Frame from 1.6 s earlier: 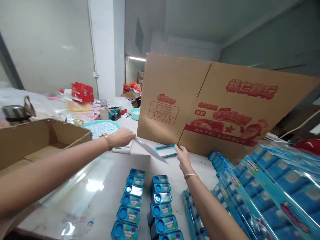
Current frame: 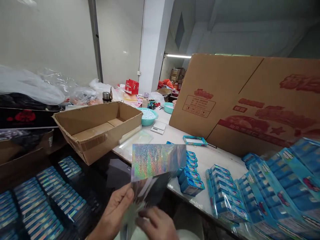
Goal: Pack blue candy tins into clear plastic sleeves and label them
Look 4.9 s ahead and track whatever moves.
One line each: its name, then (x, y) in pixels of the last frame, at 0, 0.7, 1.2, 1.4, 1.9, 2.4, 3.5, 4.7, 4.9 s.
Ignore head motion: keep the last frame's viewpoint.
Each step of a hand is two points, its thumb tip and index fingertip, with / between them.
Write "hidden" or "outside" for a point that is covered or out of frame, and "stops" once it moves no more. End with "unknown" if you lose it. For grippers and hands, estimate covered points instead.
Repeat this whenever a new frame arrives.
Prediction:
holographic sticker sheet: (154, 179) (174, 203) (179, 211) (180, 210) (186, 205) (188, 205) (158, 187) (156, 174) (156, 175)
left hand: (132, 192)/(140, 192) (167, 200)/(171, 197) (183, 179)/(176, 186) (184, 180)/(175, 184) (184, 174)/(185, 175) (183, 174)/(183, 161) (148, 171)/(156, 172) (158, 159)/(152, 166) (160, 159)/(153, 167)
right hand: (144, 231)/(142, 216) (204, 220)/(192, 209) (192, 188)/(187, 176) (189, 189)/(185, 179) (189, 184)/(185, 174) (189, 184)/(186, 179) (169, 160)/(169, 169) (169, 162)/(169, 167) (168, 163)/(169, 165)

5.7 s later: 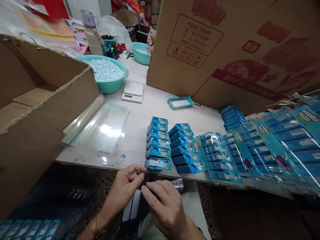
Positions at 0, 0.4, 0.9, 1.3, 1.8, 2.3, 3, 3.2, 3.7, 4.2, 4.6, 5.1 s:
holographic sticker sheet: (140, 212) (140, 208) (145, 195) (147, 176) (146, 177) (139, 189) (136, 203) (135, 203) (137, 200) (137, 197) (141, 179) (146, 165)
holographic label: hidden hidden (151, 175) (153, 154) (154, 155) (155, 152) stops
holographic label: hidden hidden hidden hidden hidden hidden hidden hidden hidden (145, 178) (150, 162) (155, 145)
left hand: (146, 173)/(145, 172) (146, 166)/(145, 165) (118, 185)/(146, 158) (146, 147)/(141, 160) (150, 146)/(144, 157) (141, 149)/(141, 162) (144, 173)/(146, 168) (144, 171)/(146, 164) (145, 167)/(147, 161) (144, 162)/(145, 158) (138, 157)/(148, 156) (150, 136)/(142, 147)
right hand: (152, 197)/(142, 189) (152, 193)/(143, 190) (163, 161)/(163, 168) (160, 149)/(160, 155) (162, 148)/(162, 150) (153, 175)/(151, 160) (153, 185)/(145, 180) (153, 185)/(144, 180) (150, 181)/(144, 173) (154, 182)/(149, 183) (163, 149)/(163, 156) (163, 138)/(163, 143)

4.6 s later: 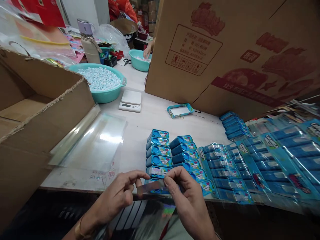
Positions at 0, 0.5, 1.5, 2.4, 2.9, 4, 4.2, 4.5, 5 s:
holographic sticker sheet: (142, 219) (147, 193) (131, 234) outside (142, 214) (149, 178) (151, 183) (148, 200) outside
holographic label: (151, 186) (156, 163) (156, 156) stops
holographic label: hidden hidden hidden hidden (153, 168) (155, 148) stops
left hand: (139, 192)/(149, 179) (151, 154)/(142, 167) (134, 169)/(139, 159) (143, 186)/(142, 166) (137, 162)/(140, 162) (151, 145)/(146, 156) (152, 145)/(145, 158) (142, 146)/(145, 149) (146, 191)/(140, 207)
right hand: (167, 175)/(167, 182) (165, 156)/(165, 162) (144, 207)/(140, 192) (154, 206)/(146, 201) (164, 164)/(164, 175) (163, 147)/(163, 151) (165, 146)/(165, 146) (165, 161)/(167, 149) (158, 198)/(147, 183)

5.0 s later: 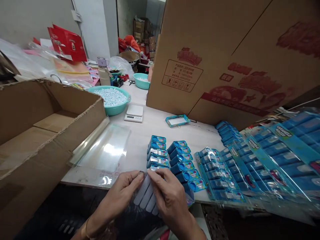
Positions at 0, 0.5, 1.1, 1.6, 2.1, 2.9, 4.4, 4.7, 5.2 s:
holographic sticker sheet: (142, 210) (136, 220) (135, 206) (144, 192) (144, 166) (144, 164) (190, 227) (179, 215) (151, 184)
holographic label: hidden hidden (131, 200) (148, 157) (154, 142) (154, 143) (157, 144) stops
left hand: (145, 174)/(141, 190) (136, 176)/(140, 175) (138, 162)/(137, 173) (138, 159)/(147, 168) (150, 138)/(147, 150) (150, 140)/(146, 150) (185, 175)/(174, 188) (174, 169)/(168, 182) (153, 175)/(156, 152)
right hand: (155, 182)/(146, 169) (148, 189)/(140, 175) (142, 194)/(138, 200) (155, 152)/(156, 155) (161, 139)/(162, 145) (160, 142)/(161, 146) (200, 194)/(192, 184) (188, 185)/(183, 182) (167, 145)/(167, 153)

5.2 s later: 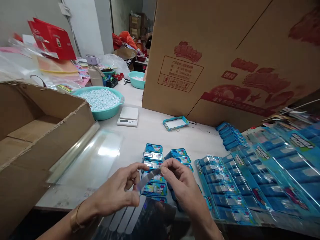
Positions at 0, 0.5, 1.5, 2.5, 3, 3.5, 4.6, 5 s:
holographic sticker sheet: (140, 220) (135, 179) (137, 193) outside hidden hidden outside outside
row of blue candy tins: (153, 170) (153, 170) (153, 170) (143, 171) stops
holographic label: (150, 189) hidden hidden (139, 193) stops
holographic label: (151, 155) hidden hidden (146, 151) (144, 150) stops
holographic label: (149, 177) (149, 145) (151, 147) (147, 143) (145, 142) stops
left hand: (143, 208)/(149, 170) (146, 140)/(139, 153) (143, 147)/(138, 154) (153, 216)/(152, 216) outside/(157, 238) outside outside (207, 219)/(198, 214)
right hand: (161, 165)/(162, 173) (157, 142)/(156, 147) (165, 144)/(165, 135) (162, 153)/(157, 145) (167, 155)/(160, 146) (162, 158)/(156, 148) outside/(203, 235) outside

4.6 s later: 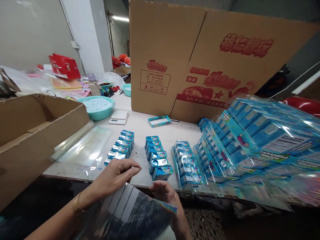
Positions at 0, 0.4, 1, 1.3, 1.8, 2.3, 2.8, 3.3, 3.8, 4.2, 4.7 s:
holographic sticker sheet: (127, 217) (142, 208) (149, 203) (146, 207) (145, 208) (145, 203) (150, 197) (149, 196) (142, 202) (136, 206) (140, 202)
holographic label: hidden hidden hidden hidden (152, 181) (157, 178) (158, 171) stops
left hand: (140, 168)/(140, 174) (146, 163)/(147, 166) (151, 169)/(152, 163) (148, 170)/(151, 162) (151, 171)/(155, 165) (142, 181)/(156, 183) (154, 170)/(152, 184) (156, 168)/(154, 183) (154, 172)/(151, 186) (146, 183)/(151, 179) (149, 177)/(152, 172)
right hand: (168, 187)/(153, 183) (157, 192)/(153, 179) (161, 182)/(153, 175) (155, 188)/(149, 177) (159, 188)/(152, 184) (166, 174)/(168, 184) (166, 166)/(165, 170) (166, 166)/(165, 168) (158, 186)/(155, 177) (155, 192)/(147, 183) (155, 185)/(149, 178)

